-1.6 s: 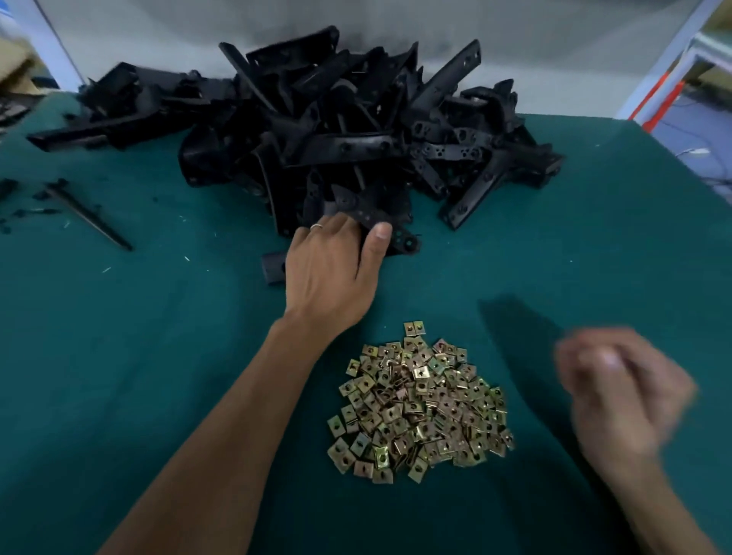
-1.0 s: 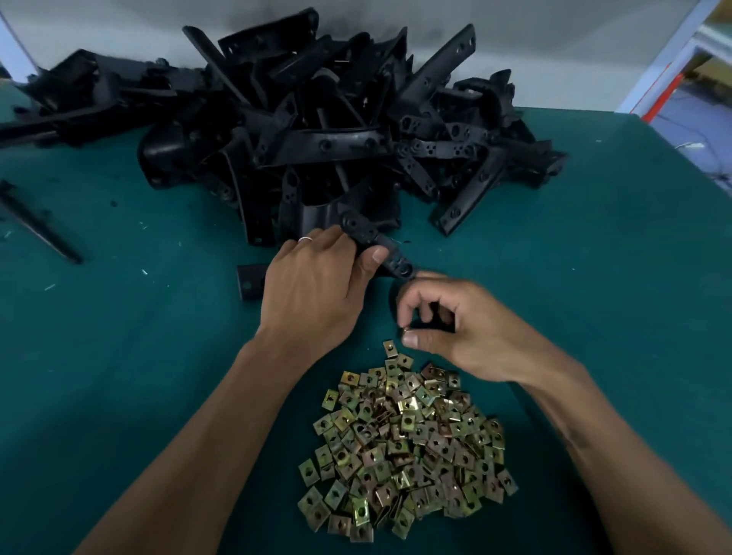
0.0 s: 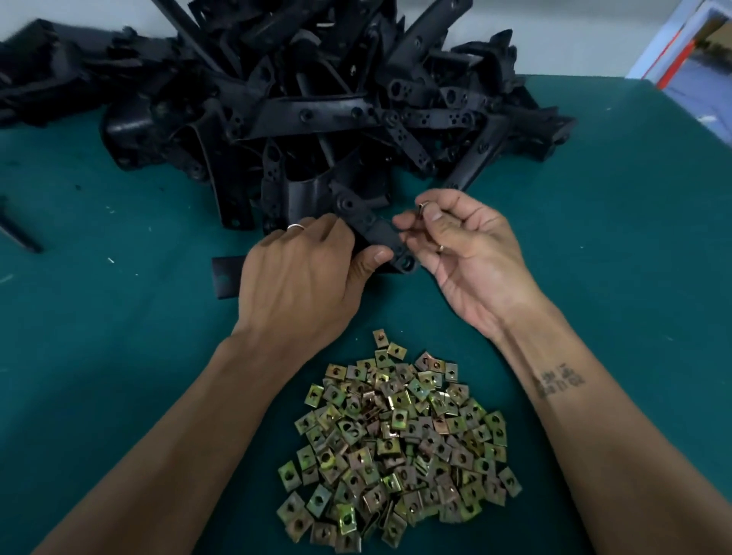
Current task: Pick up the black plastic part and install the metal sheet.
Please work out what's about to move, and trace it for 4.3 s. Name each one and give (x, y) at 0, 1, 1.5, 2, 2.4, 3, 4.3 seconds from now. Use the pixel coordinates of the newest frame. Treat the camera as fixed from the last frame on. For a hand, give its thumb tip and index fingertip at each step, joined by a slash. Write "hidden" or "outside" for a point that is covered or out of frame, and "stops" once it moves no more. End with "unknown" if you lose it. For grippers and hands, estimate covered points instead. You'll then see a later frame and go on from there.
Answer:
black plastic bracket: (364, 223) (349, 215) (339, 218) (329, 209) (338, 212) (374, 236) (381, 247)
brass metal clip: (422, 208) (395, 224) (369, 243) (361, 224) (367, 229) (400, 267) (410, 277)
brass metal clip: (380, 338) (380, 338) (380, 338) (380, 338) (383, 327) (408, 225) (388, 217)
brass metal clip: (397, 350) (397, 350) (397, 350) (398, 345) (399, 342) (402, 306) (402, 306)
left hand: (380, 238)/(334, 256) (377, 233)/(336, 242) (326, 238)/(312, 244) (328, 207)/(304, 252) (335, 210)/(309, 257) (371, 241)/(344, 267) (384, 250)/(358, 256)
right hand: (422, 212)/(415, 204) (392, 231)/(400, 225) (396, 245)/(378, 246) (383, 340)/(374, 327) (378, 329)/(389, 326) (406, 235)/(399, 215) (389, 224)/(385, 215)

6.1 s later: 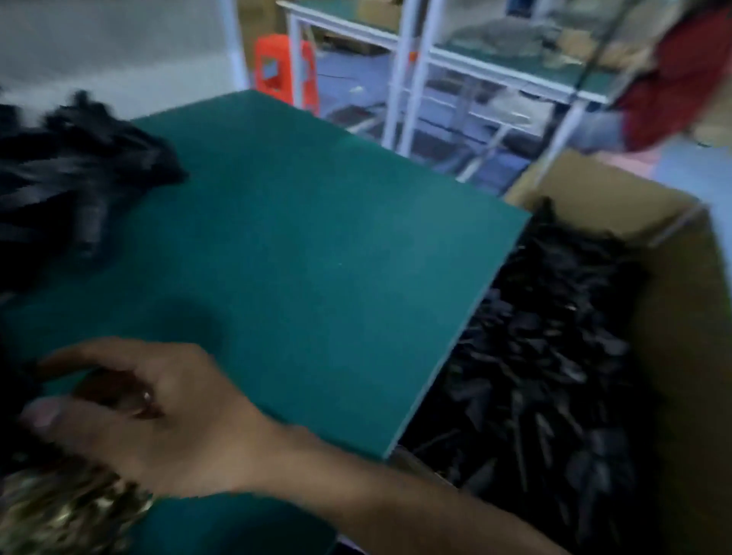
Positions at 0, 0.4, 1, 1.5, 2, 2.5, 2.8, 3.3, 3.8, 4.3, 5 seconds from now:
black plastic bracket: (91, 215) (91, 215) (91, 215) (91, 215) (26, 204) outside outside outside outside outside outside
brass metal clip: (74, 367) (74, 367) (74, 367) (74, 367) (74, 367) (63, 371) (57, 373) (46, 377) (19, 333) outside outside
right hand: (92, 398)/(83, 370) (515, 378)/(508, 384) (469, 431)/(467, 452) (164, 295)/(157, 304) (2, 278)/(47, 280) outside outside (50, 385)/(28, 381) (22, 337)/(23, 331) outside outside

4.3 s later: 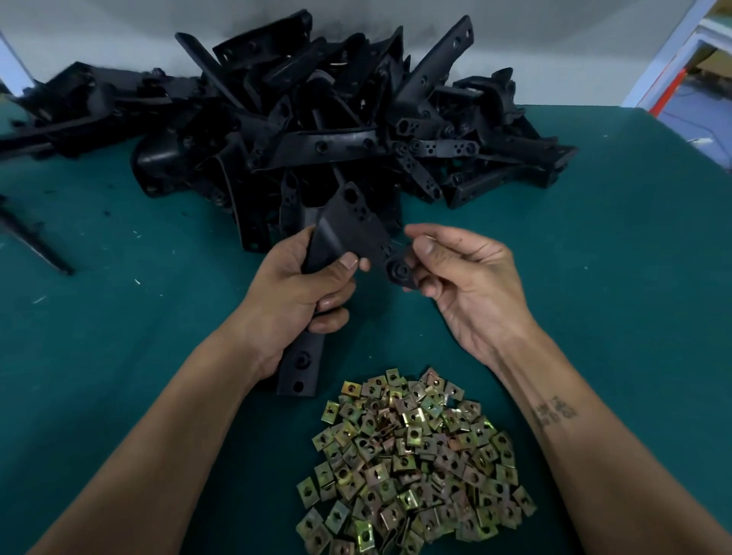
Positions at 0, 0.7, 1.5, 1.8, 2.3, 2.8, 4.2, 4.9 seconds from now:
black plastic bracket: (332, 249) (330, 240) (332, 243) (333, 245) (329, 245) (325, 250) (340, 258) (343, 259)
brass metal clip: (412, 243) (408, 232) (396, 245) (393, 249) (380, 254) (379, 251) (399, 283) (401, 288)
left hand: (355, 262)/(359, 256) (361, 245)/(341, 262) (367, 251)/(349, 263) (367, 253)/(352, 265) (361, 254)/(352, 263) (340, 224)/(325, 258) (362, 263)/(364, 276) (361, 273)/(367, 279)
right hand: (417, 249)/(406, 235) (413, 245)/(416, 237) (402, 250)/(399, 234) (397, 253)/(412, 256) (418, 234)/(393, 260) (406, 367)/(393, 352) (403, 252)/(405, 233) (398, 240)/(410, 246)

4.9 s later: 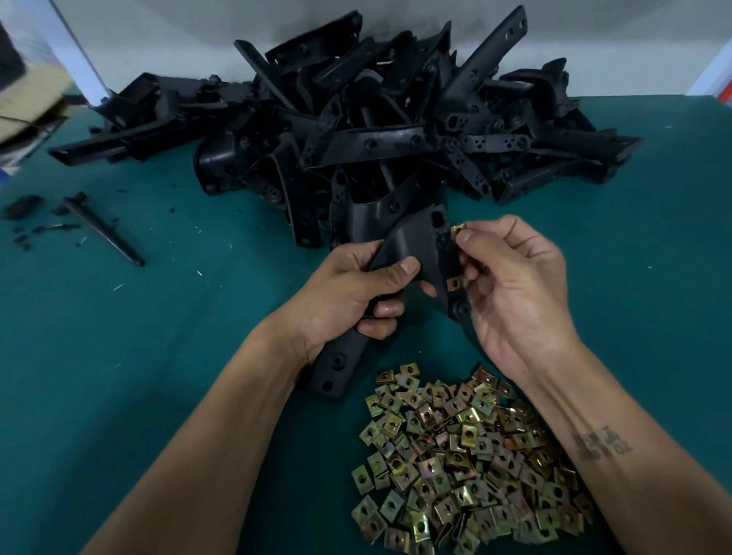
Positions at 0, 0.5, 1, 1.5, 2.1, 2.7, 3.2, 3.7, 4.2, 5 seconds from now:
black plastic bracket: (395, 254) (395, 255) (394, 251) (384, 248) (382, 250) (381, 248) (385, 251) (397, 259) (379, 268) (383, 268)
brass metal clip: (454, 284) (455, 285) (454, 282) hidden hidden (443, 271) (446, 273) (457, 291) (435, 299) (441, 301)
brass metal clip: (457, 230) (455, 233) (451, 230) (443, 226) (436, 224) (425, 225) (425, 227) (443, 241) (497, 230) (440, 249)
left hand: (413, 268)/(418, 275) (413, 266)/(420, 278) (414, 266)/(420, 276) (409, 262)/(409, 274) (407, 261)/(414, 274) (407, 260)/(402, 281) (412, 262)/(407, 280) (420, 273)/(416, 287) (402, 286)/(380, 299) (406, 286)/(403, 302)
right hand: (451, 235)/(465, 241) (455, 236)/(469, 248) (439, 243)/(458, 240) (418, 277)/(445, 232) (407, 281)/(443, 229) (413, 286)/(434, 233) (413, 288)/(438, 229) (449, 237)/(437, 242) (508, 229)/(499, 233) (445, 237)/(437, 247)

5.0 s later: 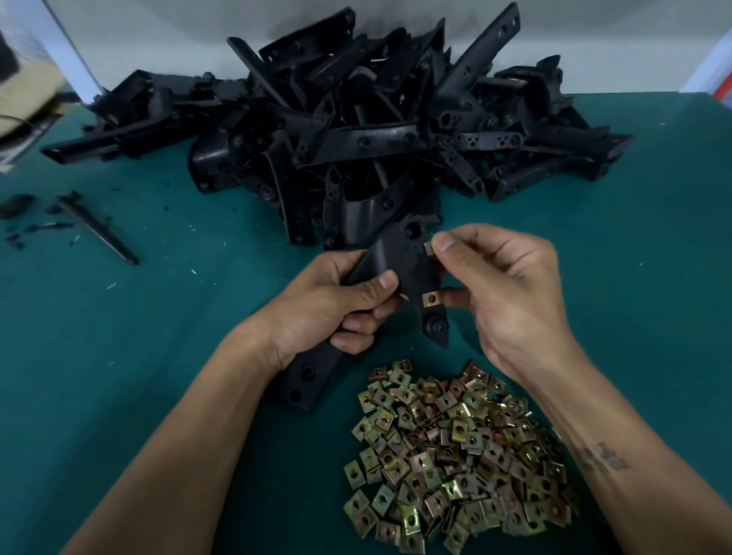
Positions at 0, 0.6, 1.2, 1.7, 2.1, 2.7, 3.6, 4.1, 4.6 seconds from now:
black plastic bracket: (374, 267) (372, 263) (371, 261) (371, 246) outside outside hidden hidden hidden
black plastic bracket: (584, 143) (584, 143) (584, 143) hidden hidden hidden (581, 138) (608, 122) (605, 132)
brass metal clip: (431, 299) (431, 292) (432, 292) (400, 160) hidden hidden hidden hidden hidden
brass metal clip: (430, 247) (423, 243) (415, 248) (347, 134) hidden hidden hidden hidden hidden
left hand: (397, 284)/(395, 299) (396, 282)/(388, 294) (395, 282)/(387, 297) (371, 185)/(388, 194) outside outside (396, 255)/(413, 270) (409, 264)/(425, 279) (423, 268)/(439, 283)
right hand: (435, 236)/(427, 245) (390, 274)/(425, 278) (393, 275)/(417, 265) (405, 330)/(420, 345) outside outside (611, 122)/(596, 156) (627, 160)/(620, 152) (637, 178)/(628, 173)

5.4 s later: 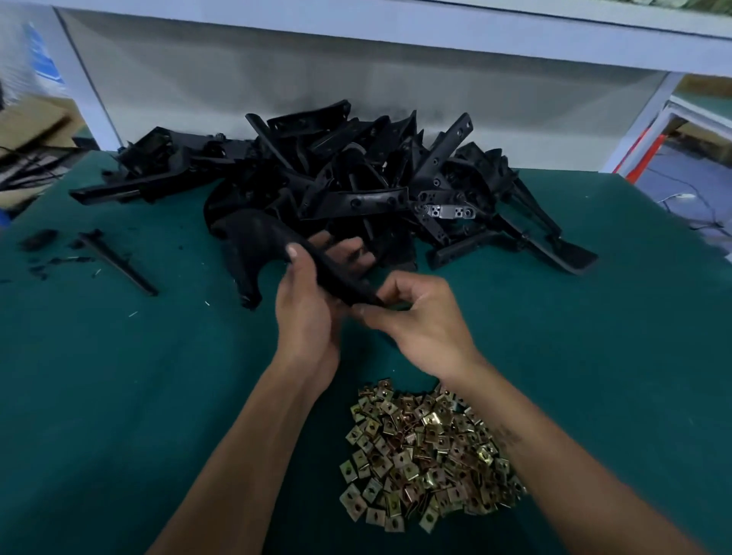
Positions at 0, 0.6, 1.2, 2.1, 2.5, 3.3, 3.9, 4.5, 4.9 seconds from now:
black plastic bracket: (297, 249) (353, 252) (380, 285) (384, 293) stops
brass metal clip: hidden hidden (459, 367) (454, 354) (451, 356) (438, 318) (428, 292) (417, 300) (418, 303)
left hand: (294, 244)/(332, 237) (376, 259)/(340, 290) (395, 301)/(368, 306) (399, 297)/(366, 328) (399, 298)/(364, 330) (400, 298)/(371, 322) (400, 301)/(368, 325) (400, 304)/(365, 316) (401, 304)/(366, 317)
right hand: (355, 309)/(379, 318) (446, 367)/(435, 355) (460, 379)/(461, 362) (463, 360)/(454, 346) (456, 361)/(448, 343) (441, 309)/(449, 306) (431, 306)/(425, 288) (420, 305)/(418, 290) (419, 307)/(423, 297)

